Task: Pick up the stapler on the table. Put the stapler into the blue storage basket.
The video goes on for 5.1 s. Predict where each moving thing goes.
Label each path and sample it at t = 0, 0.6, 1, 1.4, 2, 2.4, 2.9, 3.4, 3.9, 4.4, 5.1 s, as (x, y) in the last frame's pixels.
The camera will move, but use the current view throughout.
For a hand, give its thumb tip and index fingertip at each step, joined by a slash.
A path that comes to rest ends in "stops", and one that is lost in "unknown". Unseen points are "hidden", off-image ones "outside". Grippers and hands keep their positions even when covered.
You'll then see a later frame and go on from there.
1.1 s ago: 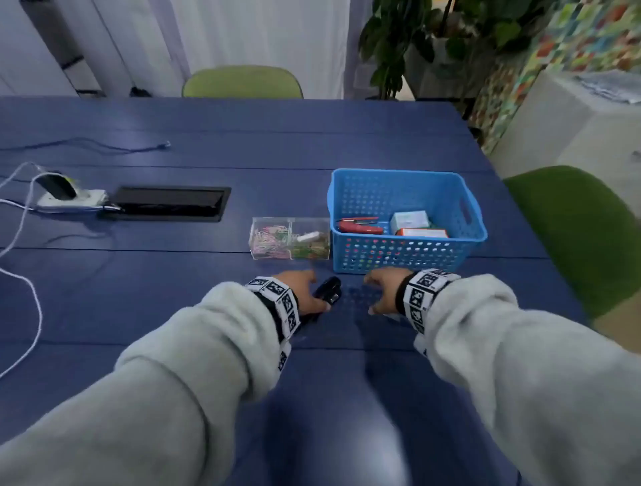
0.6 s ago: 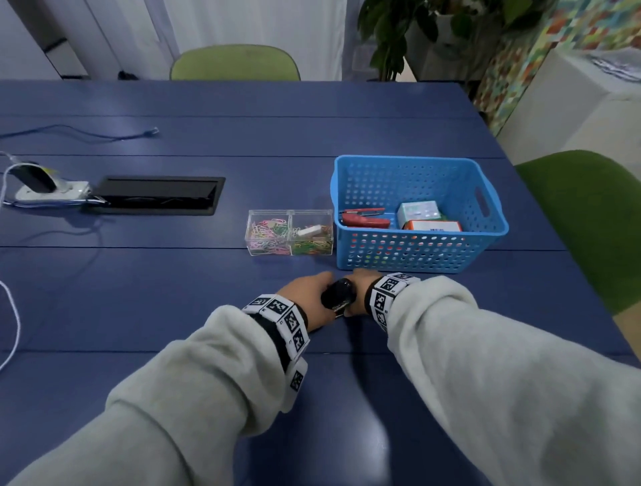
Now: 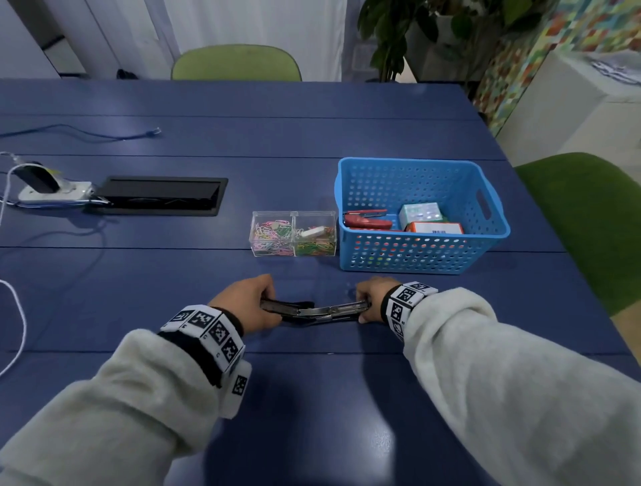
black stapler: (319, 313) (336, 312) (340, 312) (342, 314) (335, 318) (336, 317) (337, 307) (356, 296) (361, 306) (366, 306) (388, 246)
small silver strip of staples: hidden hidden (391, 311) (393, 306) (354, 310) (351, 311) hidden hidden hidden hidden hidden
left hand: (276, 315)/(270, 303) (313, 326)/(335, 296) (310, 321)/(332, 299) (311, 320)/(335, 302) (313, 322)/(336, 304) (314, 323)/(338, 303) (294, 312)/(302, 294) (350, 308)/(352, 277) (358, 321)/(361, 288) (348, 320)/(354, 295) (377, 266)/(386, 222)
right hand: (358, 321)/(361, 302) (359, 319)/(360, 302) (399, 319)/(400, 299) (401, 315)/(406, 313) (358, 314)/(356, 310) (354, 317)/(354, 313) (369, 312)/(370, 306) (367, 305)/(368, 295) (362, 295)/(367, 299) (381, 297)/(373, 295) (404, 275)/(400, 256)

